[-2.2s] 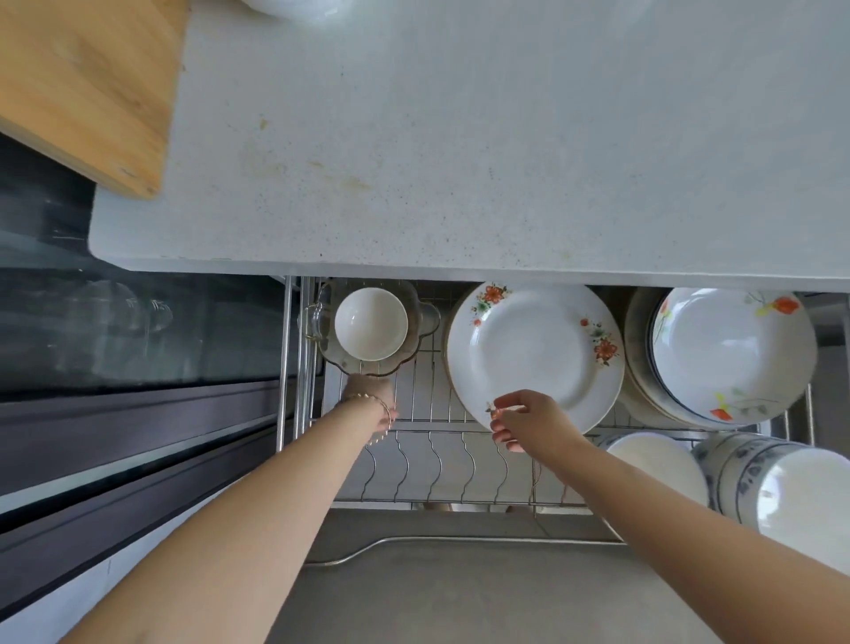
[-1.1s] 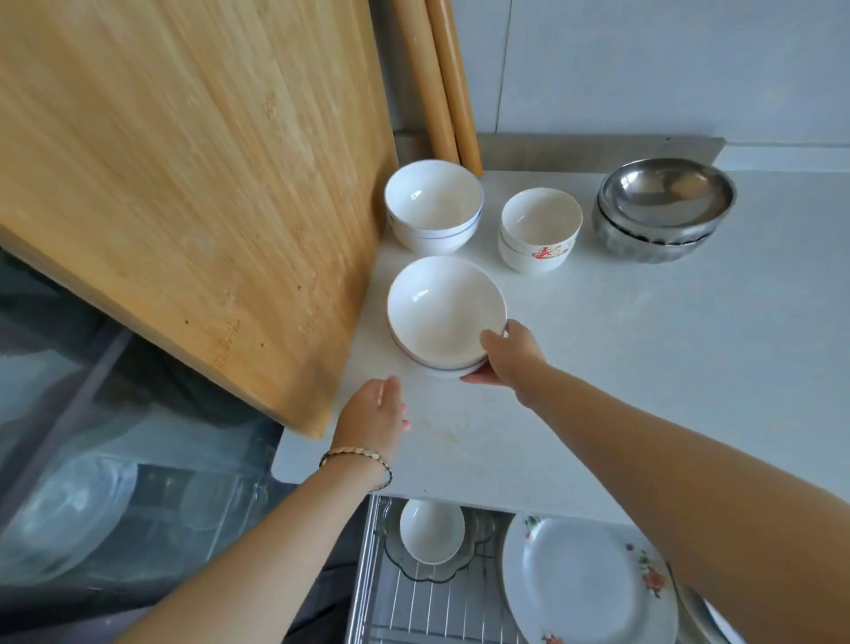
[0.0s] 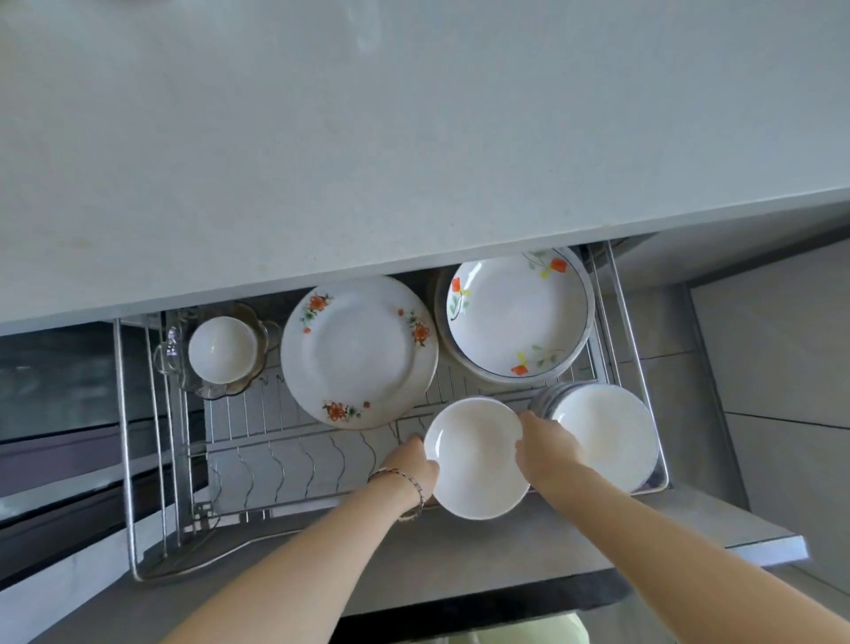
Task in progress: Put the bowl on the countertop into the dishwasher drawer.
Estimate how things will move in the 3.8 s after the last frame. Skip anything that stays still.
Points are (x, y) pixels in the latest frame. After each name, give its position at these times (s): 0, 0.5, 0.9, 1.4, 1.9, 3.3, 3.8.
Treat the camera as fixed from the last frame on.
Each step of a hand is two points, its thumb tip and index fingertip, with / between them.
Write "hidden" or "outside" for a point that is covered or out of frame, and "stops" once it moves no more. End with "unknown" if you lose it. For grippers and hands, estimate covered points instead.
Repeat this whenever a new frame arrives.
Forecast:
stack of small red-patterned bowls: outside outside outside outside outside (261, 439) (376, 481)
left hand: (424, 461)/(426, 447) (430, 458)/(429, 411) (427, 433)/(431, 439) (102, 194)/(130, 189) (7, 148)/(47, 143) (243, 469)/(246, 451) (343, 478)/(350, 453)
right hand: (527, 442)/(520, 425) (530, 432)/(511, 407) (513, 417)/(505, 406) (234, 186)/(227, 194) outside (304, 463)/(308, 451) (416, 430)/(410, 420)

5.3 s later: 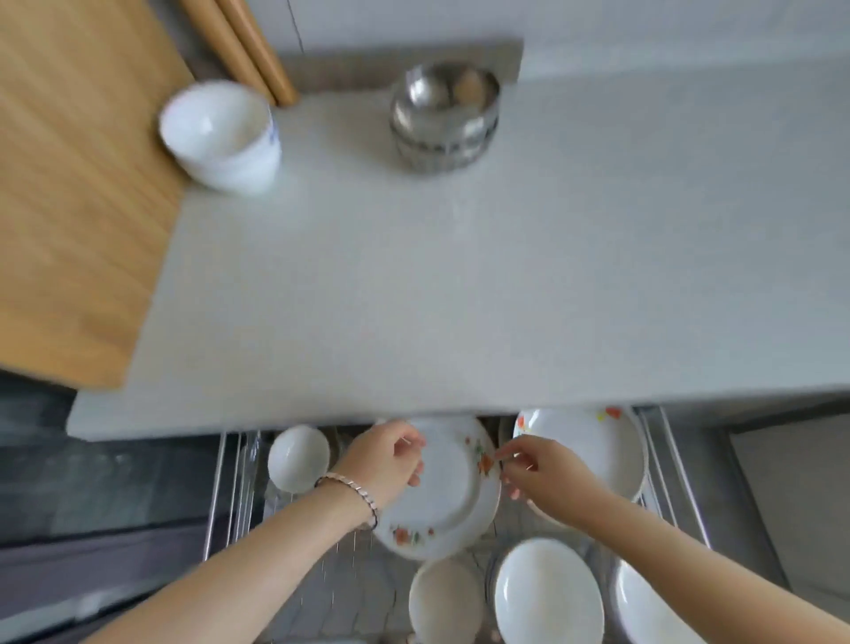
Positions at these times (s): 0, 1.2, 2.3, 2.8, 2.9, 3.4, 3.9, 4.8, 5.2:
stack of steel bowls: (445, 116) (405, 220) (276, 578) (276, 588) (278, 588) (255, 614) stops
stack of blue-rimmed white bowls: (220, 135) (220, 135) (220, 135) (220, 135) (220, 135) (220, 135) (220, 135) (267, 203) (357, 492)
left hand: (412, 443)/(426, 448) (328, 231)/(310, 230) (230, 610)/(233, 611) (233, 603)/(228, 629) (236, 602)/(230, 626) (227, 521)/(241, 535) (206, 194)/(214, 201) (234, 255)/(244, 245) (281, 510)/(299, 478)
right hand: (511, 467)/(490, 461) (449, 270)/(432, 268) (330, 583)/(338, 546) (329, 596)/(339, 562) (325, 592)/(341, 563) (354, 526)/(358, 509) (315, 249)/(316, 248) (348, 226)/(373, 227) (421, 492)/(402, 452)

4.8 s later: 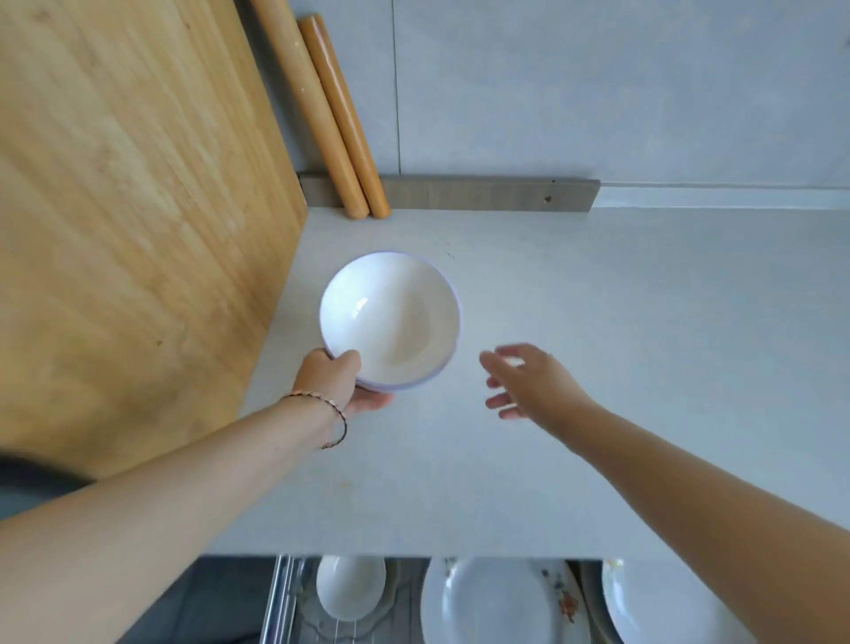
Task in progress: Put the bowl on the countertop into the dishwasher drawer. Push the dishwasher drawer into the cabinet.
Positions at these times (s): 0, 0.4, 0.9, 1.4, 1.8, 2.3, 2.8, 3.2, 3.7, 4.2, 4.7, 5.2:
stack of blue-rimmed white bowls: (390, 320) outside outside outside outside outside outside outside outside outside outside (365, 608)
wire-rack dishwasher drawer: (511, 608) (511, 608) (511, 608) (511, 608) (511, 608) (511, 608) (511, 608) (501, 618) (513, 616) (526, 585) (521, 631) (521, 631)
left hand: (352, 369)/(358, 356) outside outside outside outside outside outside outside outside outside outside (337, 619)/(297, 610)
right hand: (479, 354)/(490, 350) outside/(550, 630) outside outside outside outside outside outside outside outside outside (412, 612)/(433, 582)

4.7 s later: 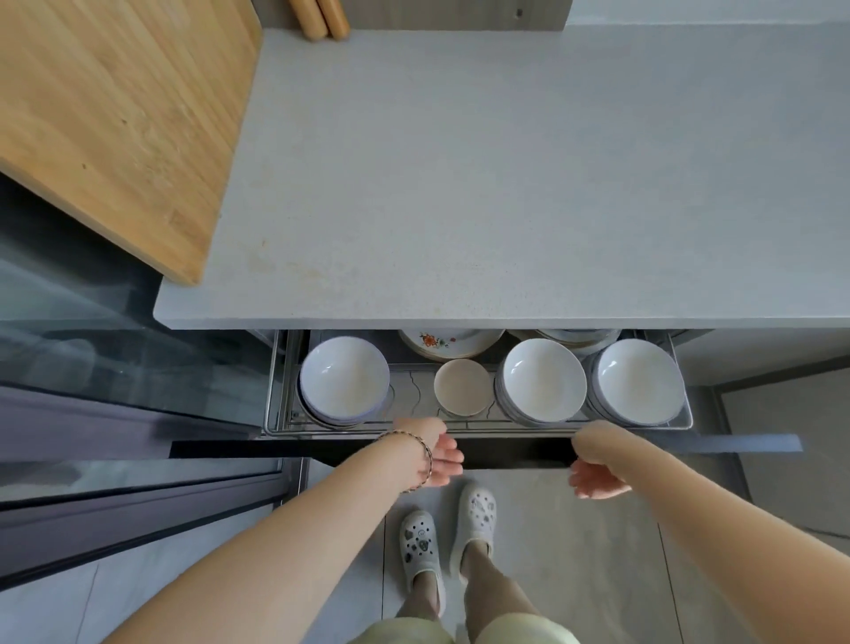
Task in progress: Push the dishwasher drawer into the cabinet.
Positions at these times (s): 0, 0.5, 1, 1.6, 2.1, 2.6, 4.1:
stack of blue-rimmed white bowls: (344, 380) (345, 386) (343, 392) (370, 392) (372, 392) (375, 386) (382, 339)
wire-rack dishwasher drawer: (478, 382) (478, 382) (478, 382) (478, 382) (478, 382) (478, 382) (481, 358)
left hand: (441, 432)/(452, 449) (321, 384)/(291, 383) (313, 400)/(304, 379) (339, 401)/(329, 381) (354, 390)/(340, 374) (344, 390)/(332, 391) (392, 375)/(401, 372)
right hand: (581, 461)/(579, 465) (380, 383)/(401, 372) (383, 387)/(376, 356) (404, 381)/(394, 366) (409, 389)/(408, 361) (402, 389)/(405, 385) (574, 367)/(570, 364)

